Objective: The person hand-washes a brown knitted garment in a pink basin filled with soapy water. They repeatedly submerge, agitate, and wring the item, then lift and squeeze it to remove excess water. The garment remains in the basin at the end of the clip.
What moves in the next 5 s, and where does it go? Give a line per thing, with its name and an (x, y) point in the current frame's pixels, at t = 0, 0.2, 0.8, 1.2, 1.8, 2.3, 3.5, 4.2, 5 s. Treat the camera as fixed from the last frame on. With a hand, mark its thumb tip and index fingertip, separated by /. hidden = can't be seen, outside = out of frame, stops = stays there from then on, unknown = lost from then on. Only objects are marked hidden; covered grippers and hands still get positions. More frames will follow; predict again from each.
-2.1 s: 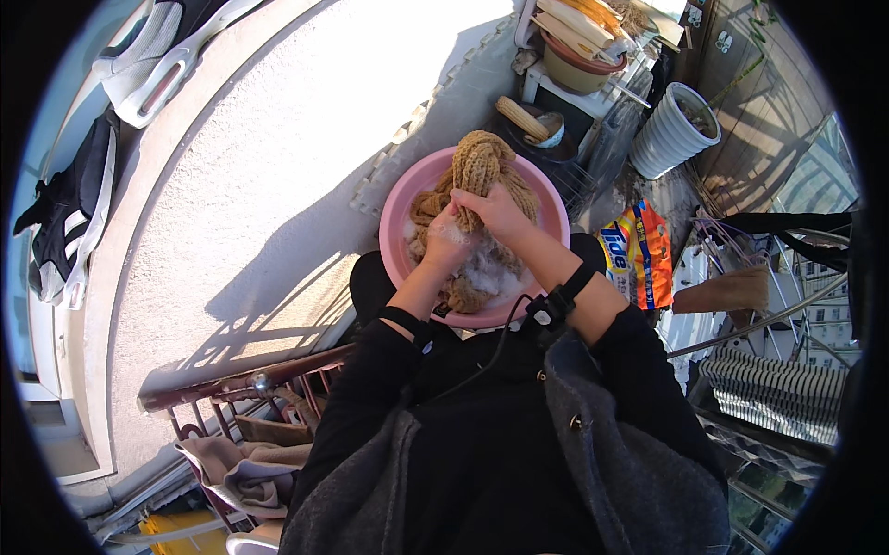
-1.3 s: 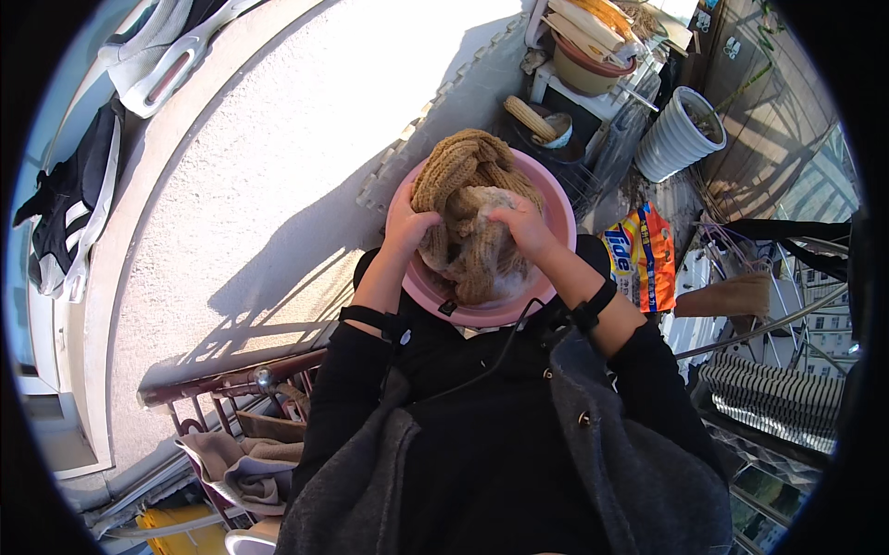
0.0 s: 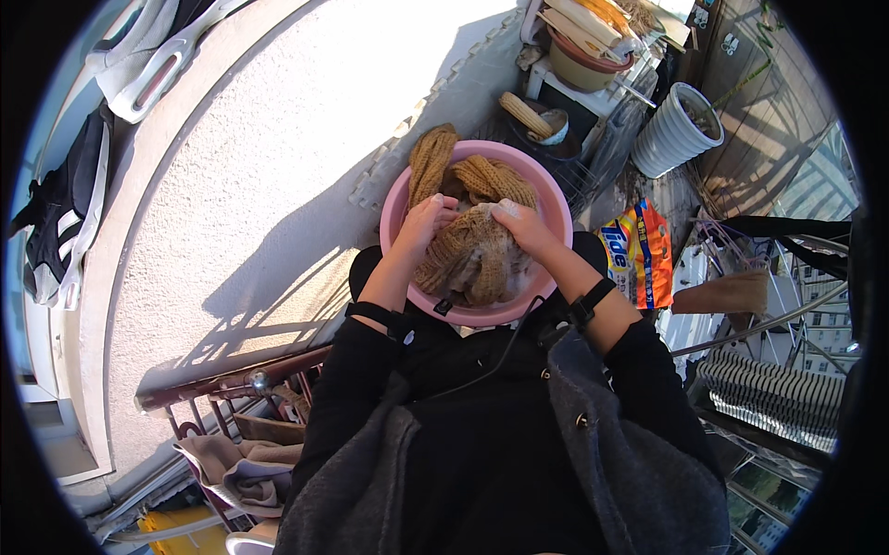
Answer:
left hand: (444, 198)/(457, 206) (451, 227)/(445, 207) (456, 201)/(464, 179) (464, 191)/(473, 168) (478, 248)/(467, 232) (480, 242)/(468, 228) (500, 243)/(475, 209) (408, 183)/(425, 183) (490, 251)/(460, 191)
right hand: (492, 210)/(489, 215) (499, 211)/(493, 218) (496, 240)/(490, 220) (503, 236)/(496, 231) (502, 219)/(487, 219) (495, 231)/(484, 221) (485, 201)/(469, 208) (488, 246)/(492, 220) (504, 203)/(488, 174)

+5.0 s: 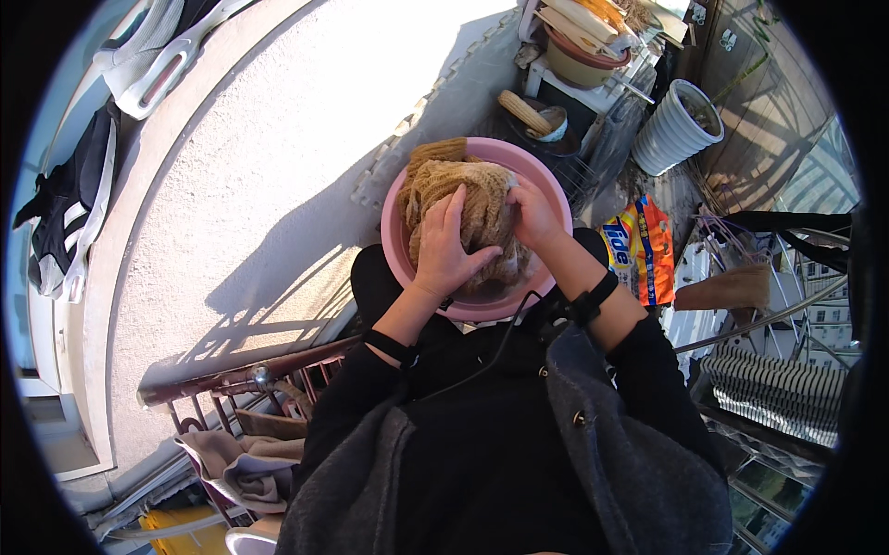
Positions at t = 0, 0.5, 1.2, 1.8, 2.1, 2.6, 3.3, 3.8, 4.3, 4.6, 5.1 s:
left hand: (490, 246)/(459, 187) (498, 236)/(472, 182) (466, 217)/(465, 206) (433, 241)/(436, 194) (442, 220)/(423, 170) (486, 237)/(483, 206) (457, 246)/(453, 218) (501, 227)/(481, 173) (490, 218)/(482, 206) (499, 234)/(482, 224) (494, 246)/(485, 224)
right hand: (503, 198)/(487, 170) (470, 205)/(475, 188) (463, 213)/(463, 195) (478, 257)/(476, 213) (489, 237)/(484, 212) (485, 228)/(482, 206) (505, 232)/(495, 223) (493, 185)/(482, 178) (473, 216)/(471, 184) (478, 209)/(482, 196) (485, 202)/(482, 200)

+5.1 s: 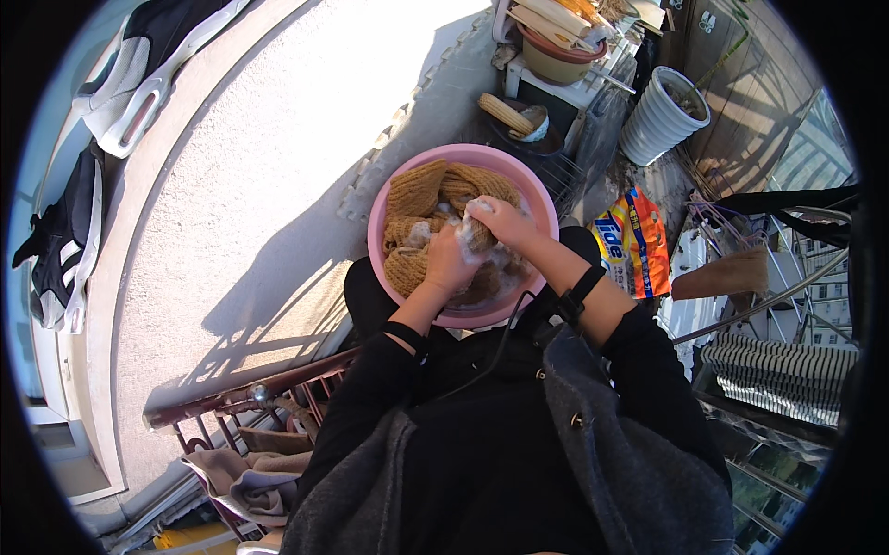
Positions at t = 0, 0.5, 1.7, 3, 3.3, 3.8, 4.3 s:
brown knitted garment: (454, 229) (450, 232) (461, 239) (452, 240) (454, 241) (460, 251) (458, 248)
left hand: (481, 251)/(471, 230) (437, 236)/(429, 213) (456, 237)/(445, 196) (435, 282)/(433, 219) (442, 274)/(438, 222) (445, 269)/(439, 232) (442, 259)/(436, 236)
right hand: (468, 208)/(467, 206) (503, 267)/(480, 234) (492, 234)/(472, 202) (478, 233)/(450, 192) (479, 236)/(452, 202) (479, 238)/(473, 224) (463, 232)/(435, 205)

